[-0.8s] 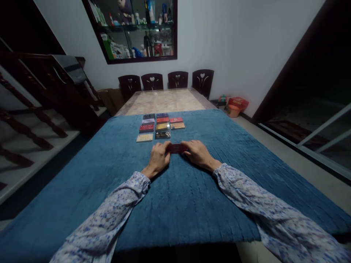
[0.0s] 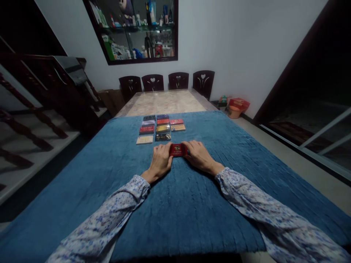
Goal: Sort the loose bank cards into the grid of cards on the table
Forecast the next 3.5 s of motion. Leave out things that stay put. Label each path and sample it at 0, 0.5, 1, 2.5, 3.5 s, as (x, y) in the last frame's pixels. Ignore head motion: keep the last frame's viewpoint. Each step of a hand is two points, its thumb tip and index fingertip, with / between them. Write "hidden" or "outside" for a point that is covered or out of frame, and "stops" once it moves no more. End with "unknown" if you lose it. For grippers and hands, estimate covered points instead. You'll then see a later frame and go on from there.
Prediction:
red bank card: (177, 150) (180, 141) (180, 132) (177, 121) (177, 123)
left hand: (170, 156)/(173, 144) (173, 147)/(174, 136) (174, 139)/(176, 129) (172, 125)/(173, 123) (172, 126)/(172, 125)
right hand: (184, 153)/(181, 144) (187, 144)/(182, 136) (188, 136)/(182, 129) (183, 123)/(181, 122) (183, 124)/(179, 122)

